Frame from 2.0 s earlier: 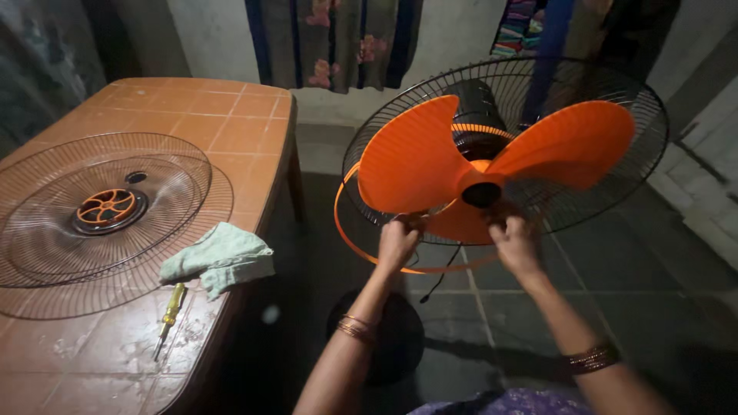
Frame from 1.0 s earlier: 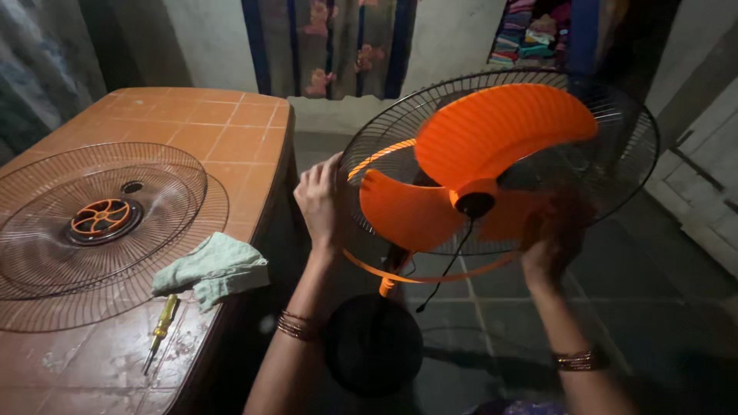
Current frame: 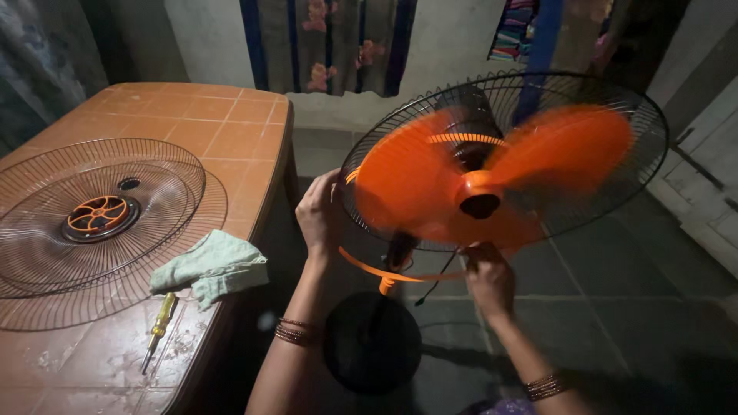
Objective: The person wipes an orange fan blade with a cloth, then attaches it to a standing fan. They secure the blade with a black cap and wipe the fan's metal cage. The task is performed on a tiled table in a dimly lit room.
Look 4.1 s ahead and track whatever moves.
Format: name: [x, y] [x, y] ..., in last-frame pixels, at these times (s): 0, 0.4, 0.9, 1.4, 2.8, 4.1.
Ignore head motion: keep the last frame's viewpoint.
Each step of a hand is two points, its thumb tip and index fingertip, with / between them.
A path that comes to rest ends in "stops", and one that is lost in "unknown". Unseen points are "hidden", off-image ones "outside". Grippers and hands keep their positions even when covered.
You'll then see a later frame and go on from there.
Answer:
pale green cloth: [213, 267] [213, 267] [213, 267] [213, 267] [198, 267] [343, 266]
left hand: [338, 182]/[339, 170] [338, 182]/[338, 170] [339, 184]/[340, 173] [340, 183]/[340, 170] [256, 258]/[250, 246] [332, 265]/[336, 254]
right hand: [472, 254]/[465, 251] [487, 236]/[491, 227] [469, 213]/[492, 241] [484, 199]/[480, 214] [427, 256]/[437, 261] [380, 243]/[380, 245]

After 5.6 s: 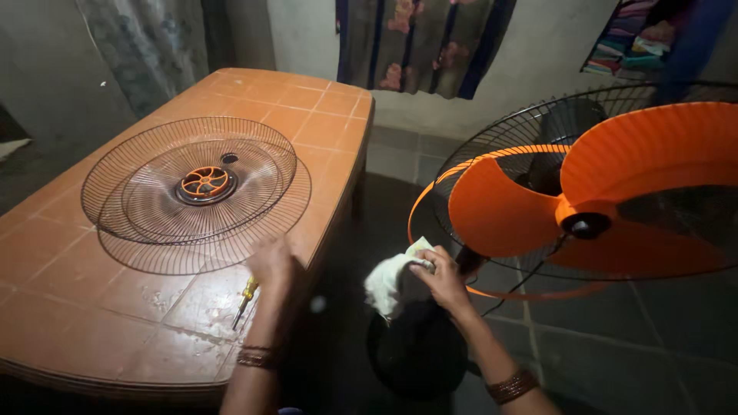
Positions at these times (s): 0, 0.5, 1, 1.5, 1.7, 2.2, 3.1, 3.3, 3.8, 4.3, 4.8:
pale green cloth: [395, 278] [395, 280] [397, 279] [390, 285] [393, 284] [397, 234] [308, 236] [302, 248] [314, 222] [308, 248] [343, 236]
yellow-handled screwdriver: [246, 300] [165, 316] [173, 297] stops
wire fan grille with orange emblem: [204, 182] [204, 182] [198, 181] [244, 186] [266, 188] [281, 200] [288, 194] [285, 193] [293, 191] [292, 188] [298, 184]
left hand: [283, 240]/[283, 243] [209, 272]/[206, 271] [244, 233]/[239, 211] [288, 233]/[286, 234] [282, 239]/[278, 242] [228, 249]/[202, 231] [217, 253]/[181, 236] [219, 257]/[181, 242] [221, 256]/[186, 238] [220, 253]/[188, 232] [224, 248]/[191, 225]
right hand: [412, 268]/[415, 259] [413, 269]/[418, 261] [410, 263]/[414, 256] [404, 259]/[411, 259] [408, 258]/[412, 258] [417, 225]/[424, 218] [304, 268]/[297, 248] [316, 269]/[311, 256] [301, 252]/[298, 228] [313, 278]/[288, 264] [354, 246]/[343, 235]

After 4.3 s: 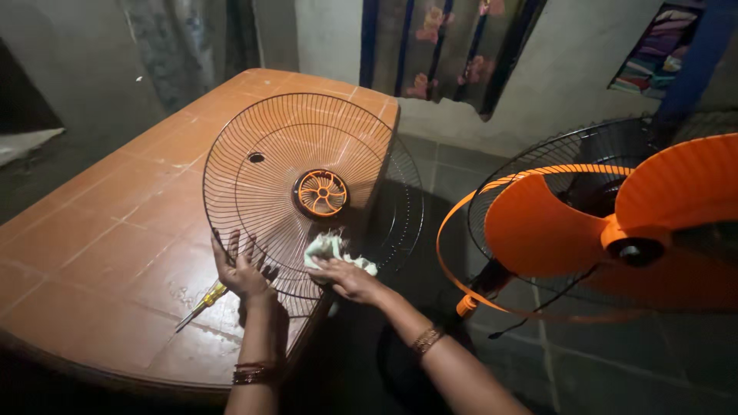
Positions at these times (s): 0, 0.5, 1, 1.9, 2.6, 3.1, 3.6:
pale green cloth: [332, 255] [368, 244] [364, 228] [369, 197] [316, 245] [326, 272] [372, 240]
wire fan grille with orange emblem: [322, 193] [329, 189] [339, 195] [341, 189] [351, 189] [347, 187] [352, 193]
left hand: [244, 255]/[213, 232] [249, 251]/[217, 225] [256, 250]/[225, 222] [260, 247]/[231, 217] [275, 247]/[249, 213] [275, 247]/[246, 218] [280, 248]/[254, 214]
right hand: [335, 286]/[310, 270] [378, 255]/[368, 243] [372, 258]/[351, 236] [386, 223]/[371, 209] [331, 273]/[309, 252] [347, 294]/[331, 278] [390, 248]/[379, 240]

